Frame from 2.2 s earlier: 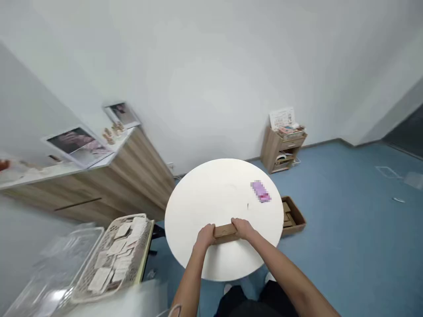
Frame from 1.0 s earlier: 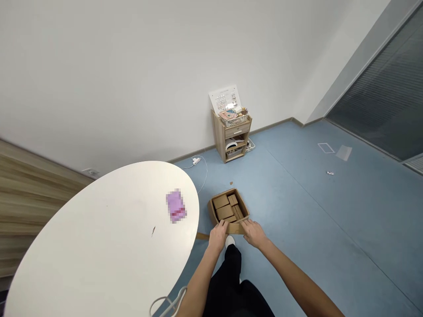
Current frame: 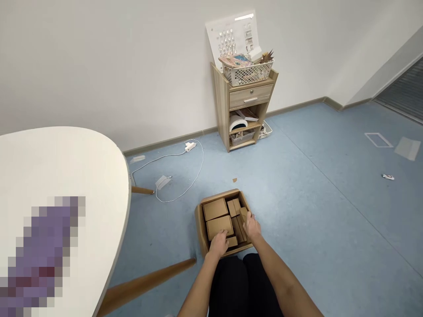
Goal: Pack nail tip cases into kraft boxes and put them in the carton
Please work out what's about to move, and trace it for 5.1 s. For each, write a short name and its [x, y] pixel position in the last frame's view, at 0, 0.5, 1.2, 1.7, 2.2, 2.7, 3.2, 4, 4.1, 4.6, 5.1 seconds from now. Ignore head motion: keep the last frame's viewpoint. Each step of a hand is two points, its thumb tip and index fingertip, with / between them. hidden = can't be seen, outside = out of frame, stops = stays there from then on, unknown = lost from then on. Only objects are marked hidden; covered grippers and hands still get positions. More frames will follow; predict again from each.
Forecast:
small kraft box: [245, 217] [239, 232] [239, 232] hidden hidden hidden hidden hidden hidden hidden hidden
right hand: [246, 223]/[247, 216] [254, 242]/[252, 240] unknown

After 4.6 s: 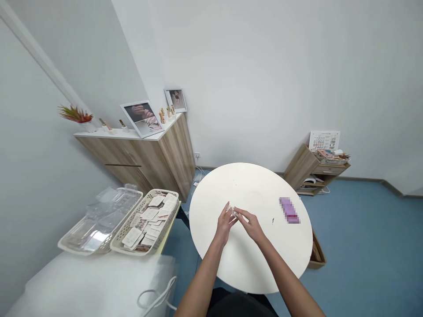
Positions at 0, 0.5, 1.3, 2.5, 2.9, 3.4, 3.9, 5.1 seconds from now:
clear plastic nail tip case: [233, 213] [234, 216] [236, 225] stops
card of purple nail tips: hidden hidden hidden [133, 241] [203, 220] [231, 228] [227, 224] [229, 225]
left hand: [230, 208]/[229, 202] [229, 214]/[229, 207] [204, 230]/[205, 222] [124, 236]/[127, 230] [198, 221]/[198, 216] [225, 229]/[226, 225] [224, 241]/[226, 227] [228, 243]/[226, 226]
right hand: [237, 215]/[233, 209] [242, 211]/[235, 211] [249, 225]/[249, 226] [212, 218]/[210, 215] [213, 228]/[212, 211] [235, 236]/[232, 224] [234, 229]/[227, 221] [246, 223]/[245, 218]

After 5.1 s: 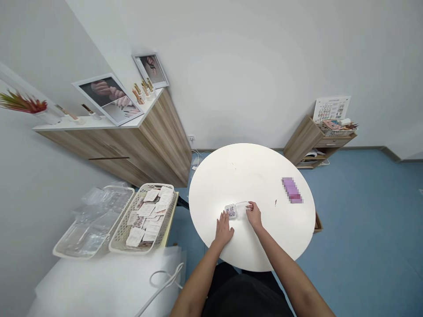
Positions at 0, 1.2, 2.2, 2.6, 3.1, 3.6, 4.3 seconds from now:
clear plastic nail tip case: [237, 211] [233, 213] [237, 197] stops
card of purple nail tips: [231, 211] [233, 213] [237, 197] stops
white foam wrap sheet: hidden hidden hidden hidden [118, 296] [116, 302] [195, 236]
left hand: [231, 230]/[228, 212] [226, 227]/[231, 213] [225, 223]/[228, 209] [200, 233]/[204, 225] [157, 302]/[140, 295] outside/[132, 306] [225, 238]/[228, 228]
right hand: [248, 210]/[247, 203] [233, 230]/[229, 217] [241, 219]/[237, 203] [236, 209]/[231, 197] [180, 262]/[170, 257] [154, 290]/[138, 279] [245, 208]/[239, 210]

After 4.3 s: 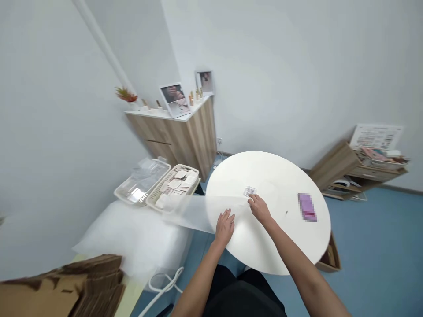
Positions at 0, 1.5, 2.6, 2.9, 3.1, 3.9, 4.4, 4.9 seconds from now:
clear plastic nail tip case: [250, 191] [249, 191] [258, 200] [245, 207] [243, 212] stops
card of purple nail tips: [250, 191] [250, 190] [259, 197] hidden hidden hidden hidden hidden
white foam wrap sheet: [206, 212] [234, 205] [249, 200] [246, 200] [246, 200] [245, 206] [246, 198] [245, 197]
left hand: [230, 222]/[235, 216] [238, 216]/[228, 201] [252, 208]/[249, 187] [241, 221]/[239, 199] [240, 233]/[238, 209] [234, 240]/[239, 235] [234, 207]/[238, 205] [240, 219]/[246, 207]
right hand: [254, 203]/[248, 204] [252, 199]/[253, 188] [263, 206]/[261, 194] [252, 213]/[247, 201] [250, 218]/[243, 206] [253, 242]/[249, 239] [256, 211]/[253, 209] [255, 206]/[252, 204]

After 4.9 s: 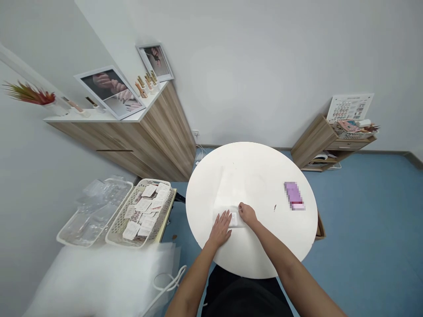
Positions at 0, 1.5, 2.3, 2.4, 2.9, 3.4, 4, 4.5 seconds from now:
white foam wrap sheet: [231, 201] [242, 209] [242, 221] [242, 221] [240, 215] [239, 219] [234, 218] [231, 219]
left hand: [229, 229]/[233, 214] [235, 227]/[243, 217] [239, 233]/[242, 226] [239, 231]/[241, 227] [235, 217]/[236, 217] [240, 236]/[245, 223] [242, 238]/[246, 225] [223, 231]/[216, 225]
right hand: [243, 210]/[239, 208] [245, 222]/[245, 215] [251, 235]/[244, 226] [251, 233]/[245, 227] [247, 215]/[247, 217] [252, 219]/[257, 215] [250, 226]/[247, 223] [244, 244]/[238, 226]

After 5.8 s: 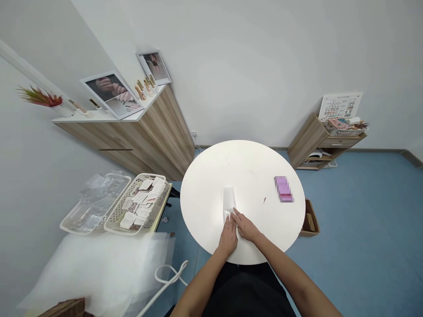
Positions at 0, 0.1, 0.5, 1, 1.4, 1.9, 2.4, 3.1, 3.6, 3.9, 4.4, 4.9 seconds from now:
white foam wrap sheet: [229, 208] [229, 208] [228, 205] [228, 206] [228, 206] [228, 202] [227, 199] [227, 193] [227, 190] [225, 182] stops
left hand: [234, 234]/[238, 218] [233, 235]/[238, 220] [225, 226]/[230, 212] [229, 221]/[230, 206] [228, 223]/[232, 206] [227, 215]/[231, 207] [221, 203]/[223, 194] [220, 198]/[226, 191] [220, 208]/[228, 198] [226, 199]/[228, 187] [222, 198]/[226, 190] [194, 240]/[194, 229]
right hand: [240, 227]/[231, 214] [240, 227]/[230, 216] [236, 222]/[230, 217] [237, 219]/[233, 218] [237, 220]/[233, 217] [236, 214]/[232, 211] [232, 197]/[230, 193] [233, 203]/[226, 197] [233, 198]/[226, 191] [231, 193]/[226, 183] [237, 197]/[233, 186] [220, 210]/[212, 200]

